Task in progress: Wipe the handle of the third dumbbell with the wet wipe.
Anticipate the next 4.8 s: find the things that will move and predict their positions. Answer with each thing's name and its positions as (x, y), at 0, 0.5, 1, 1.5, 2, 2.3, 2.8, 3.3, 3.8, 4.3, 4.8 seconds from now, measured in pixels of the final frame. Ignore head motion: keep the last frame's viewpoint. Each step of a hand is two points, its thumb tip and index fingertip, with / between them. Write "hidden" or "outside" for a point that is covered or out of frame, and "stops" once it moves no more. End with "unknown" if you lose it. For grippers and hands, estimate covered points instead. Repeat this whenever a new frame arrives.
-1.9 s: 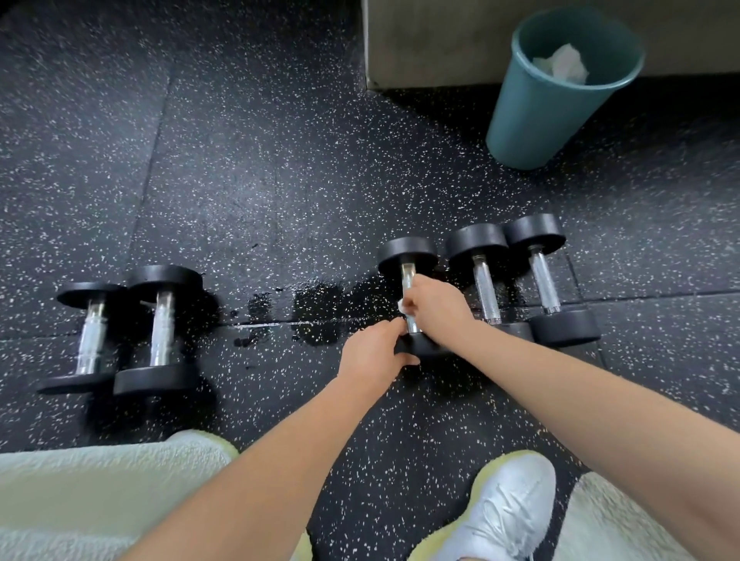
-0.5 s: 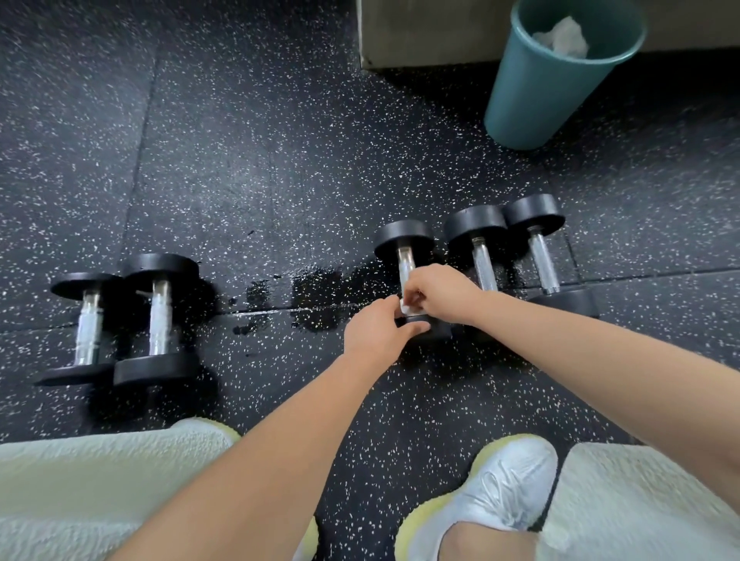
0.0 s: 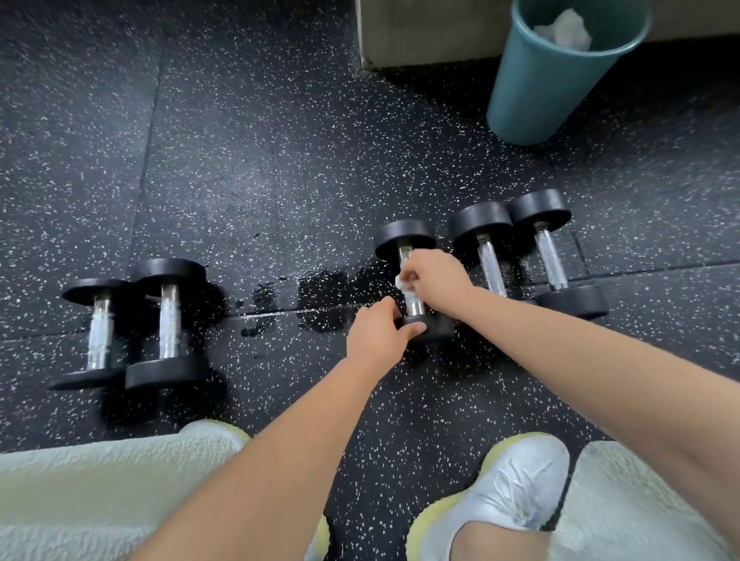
black dumbbell with chrome handle: (410, 280) (410, 281) (402, 282) (397, 284) (396, 283) (393, 284) (392, 283) (388, 285) (385, 284) (381, 284) (379, 284)
crumpled white wet wipe: (401, 282) (401, 270) (390, 262) (387, 266) (386, 280) (386, 298) (381, 287) (382, 284) (375, 281) (372, 267) (371, 266)
left hand: (421, 322)/(398, 317) (424, 324)/(406, 322) (425, 321)/(392, 326) (416, 322)/(373, 320) (410, 322)/(369, 323) (405, 323)/(370, 324) (400, 324)/(368, 321) (388, 323)/(363, 323) (403, 323)/(361, 325) (395, 325)/(358, 326) (389, 324)/(356, 325)
right hand: (413, 285)/(402, 284) (415, 269)/(411, 274) (401, 268)/(397, 271) (390, 265)/(392, 269) (389, 282)/(386, 281) (393, 300)/(390, 300) (386, 291)/(383, 292) (387, 285)/(384, 284) (383, 284)/(380, 289) (386, 270)/(381, 275) (392, 272)/(381, 269)

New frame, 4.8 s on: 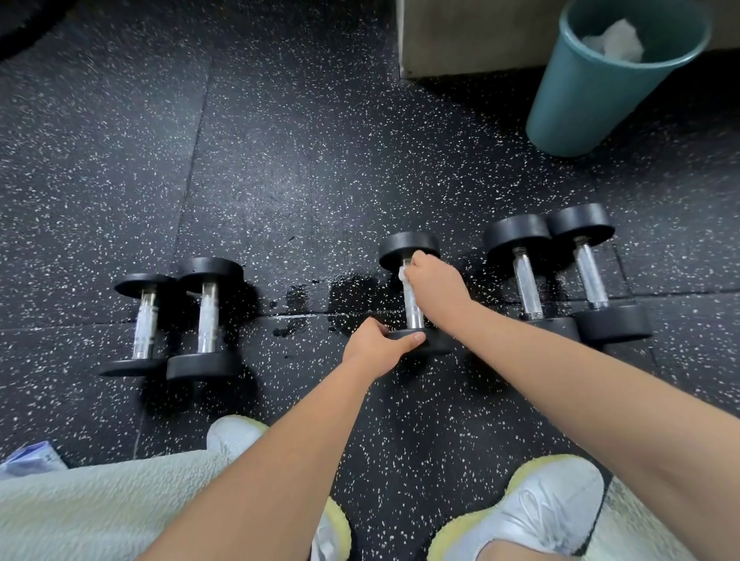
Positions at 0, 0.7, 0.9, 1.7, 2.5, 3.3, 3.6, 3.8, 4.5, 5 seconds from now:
black dumbbell with chrome handle: (412, 293) (408, 294) (408, 294) (405, 294) (399, 294) (397, 294) (396, 294) (393, 295) (388, 296) (387, 296)
crumpled white wet wipe: (404, 274) (401, 288) (400, 273) (404, 279) (392, 290) (388, 293) (386, 291) (386, 314) (381, 311) (379, 297)
left hand: (420, 333)/(386, 333) (412, 336)/(380, 340) (431, 333)/(394, 344) (425, 335)/(381, 343) (413, 336)/(375, 339) (403, 336)/(369, 338) (403, 336)/(370, 340) (400, 336)/(368, 346) (411, 338)/(374, 341) (404, 334)/(358, 340)
right hand: (425, 282)/(413, 278) (413, 292)/(412, 294) (411, 279)/(407, 279) (411, 281)/(407, 285) (401, 297)/(393, 295) (394, 297)/(389, 299) (388, 295)/(383, 295) (399, 317)/(388, 318) (388, 310)/(378, 310) (388, 297)/(377, 296)

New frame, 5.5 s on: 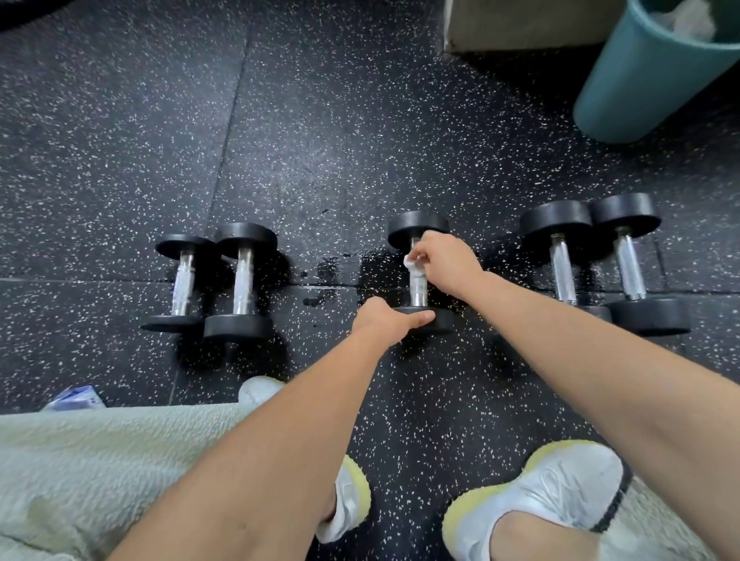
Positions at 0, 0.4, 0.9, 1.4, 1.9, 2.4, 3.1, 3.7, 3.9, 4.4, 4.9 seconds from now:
black dumbbell with chrome handle: (419, 272) (415, 271) (414, 271) (410, 272) (402, 271) (399, 272) (393, 271) (392, 272) (391, 272) (386, 272) (384, 273)
crumpled white wet wipe: (412, 263) (407, 267) (408, 253) (403, 253) (396, 247) (394, 249) (388, 277) (385, 275) (385, 271) (380, 291) (377, 295)
left hand: (433, 311)/(386, 313) (428, 311)/(384, 319) (425, 310)/(383, 317) (418, 311)/(378, 317) (413, 309)/(372, 314) (405, 313)/(369, 320) (401, 312)/(364, 321) (396, 313)/(362, 320) (394, 312)/(364, 321) (385, 311)/(354, 322) (395, 316)/(349, 313)
right hand: (425, 264)/(409, 265) (419, 270)/(403, 266) (422, 262)/(412, 258) (414, 260)/(410, 261) (411, 256)/(404, 256) (408, 257)/(400, 254) (398, 283)/(396, 282) (392, 279)/(390, 281) (396, 277)/(390, 279) (389, 294)/(384, 296) (387, 297)/(381, 297)

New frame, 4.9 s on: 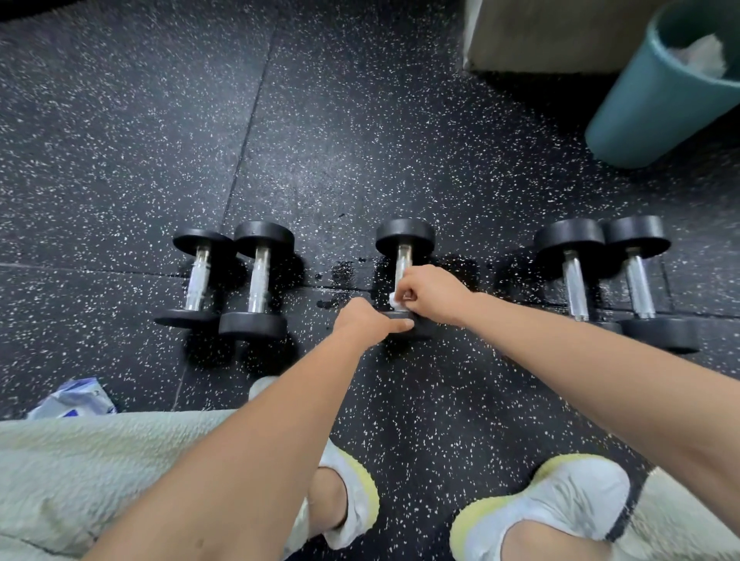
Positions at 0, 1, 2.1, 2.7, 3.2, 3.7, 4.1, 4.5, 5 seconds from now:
black dumbbell with chrome handle: (404, 279) (399, 278) (394, 279) (390, 278) (390, 277) (388, 277) (383, 278) (377, 277) (376, 278)
crumpled white wet wipe: (395, 301) (391, 273) (388, 252) (384, 280) (385, 292) (383, 281) (375, 273) (369, 274) (369, 257)
left hand: (414, 322)/(365, 317) (402, 321)/(360, 316) (396, 322)/(354, 315) (406, 317)/(359, 311) (416, 319)/(369, 331) (412, 317)/(370, 338) (403, 318)/(354, 332) (390, 316)/(344, 328) (388, 316)/(345, 323)
right hand: (405, 303)/(399, 302) (410, 283)/(403, 282) (402, 260)/(399, 260) (393, 281)/(387, 282) (397, 293)/(387, 292) (392, 281)/(384, 281) (388, 277)/(379, 279) (378, 277)/(373, 279) (376, 256)/(378, 260)

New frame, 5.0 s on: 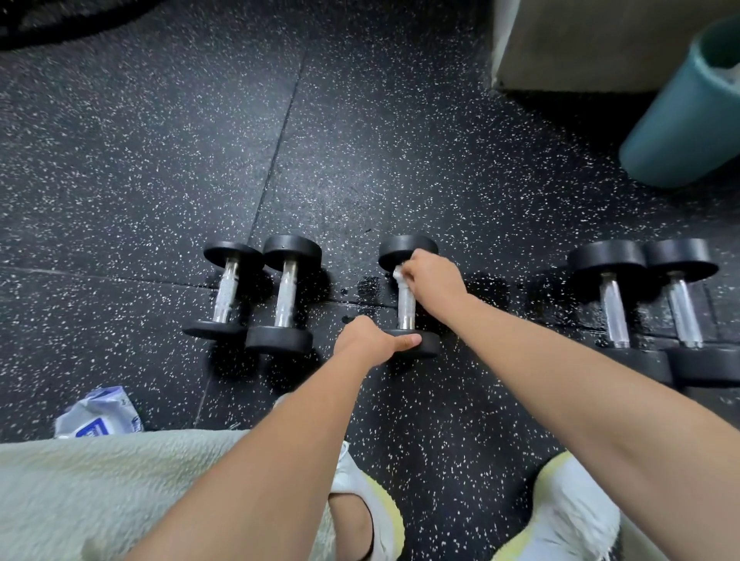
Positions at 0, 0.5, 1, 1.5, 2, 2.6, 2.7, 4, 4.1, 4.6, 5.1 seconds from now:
black dumbbell with chrome handle: (407, 296) (406, 296) (402, 295) (402, 295) (396, 294) (394, 294) (394, 294) (389, 295) stops
crumpled white wet wipe: (399, 274) (399, 275) (395, 277) (396, 276) (389, 303) (392, 283) (386, 308) (380, 271) (380, 287) (378, 313) (380, 316)
left hand: (419, 337)/(374, 342) (417, 337)/(372, 336) (411, 336)/(369, 341) (412, 338)/(371, 344) (397, 338)/(361, 340) (397, 338)/(359, 340) (397, 340)/(358, 337) (384, 338)/(353, 333) (382, 338)/(352, 334) (375, 339)/(348, 336) (407, 338)/(363, 338)
right hand: (406, 274)/(408, 278) (418, 289)/(409, 283) (411, 284)/(408, 285) (406, 286)/(404, 286) (392, 304)/(392, 306) (401, 289)/(396, 291) (393, 312)/(392, 315) (402, 288)/(392, 279) (401, 299)/(390, 291) (398, 317)/(391, 321) (400, 322)/(390, 321)

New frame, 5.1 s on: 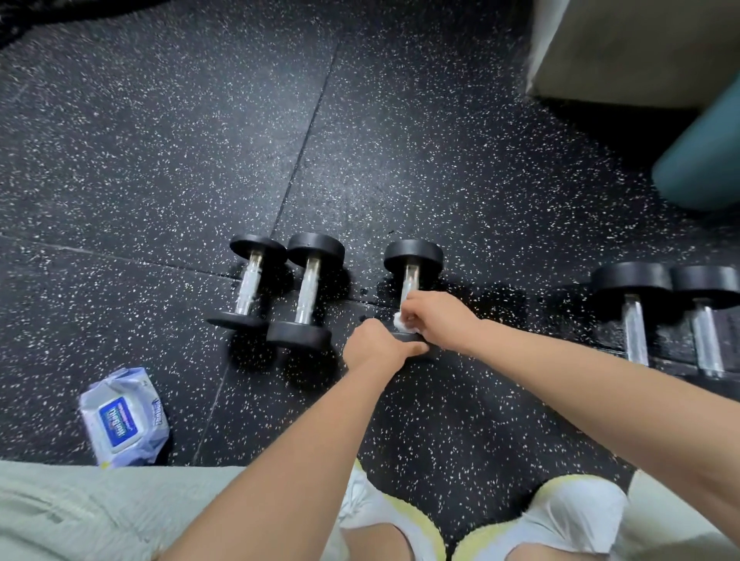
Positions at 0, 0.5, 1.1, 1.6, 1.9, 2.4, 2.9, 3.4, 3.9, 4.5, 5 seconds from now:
black dumbbell with chrome handle: (409, 297) (402, 298) (398, 298) (392, 296) (392, 296) (391, 297) (388, 298) (384, 296) (377, 296) (370, 296) (368, 295)
crumpled white wet wipe: (400, 320) (393, 321) (393, 289) (388, 288) (384, 319) (382, 306) (381, 304) (378, 318) (372, 317) (371, 270) (367, 276)
left hand: (427, 345)/(383, 342) (412, 343)/(363, 334) (403, 342)/(362, 338) (388, 338)/(352, 335) (391, 339)/(353, 334) (385, 339)/(349, 334) (379, 338)/(352, 336) (397, 343)/(352, 339) (381, 340)/(344, 335) (367, 338)/(338, 337) (361, 336)/(337, 334)
right hand: (420, 328)/(410, 327) (415, 321)/(405, 321) (413, 296)/(400, 294) (411, 297)/(396, 295) (407, 324)/(397, 325) (406, 310)/(397, 311) (410, 306)/(398, 307) (400, 319)/(391, 320) (389, 319)/(388, 323) (384, 278)/(380, 277) (379, 280)/(378, 284)

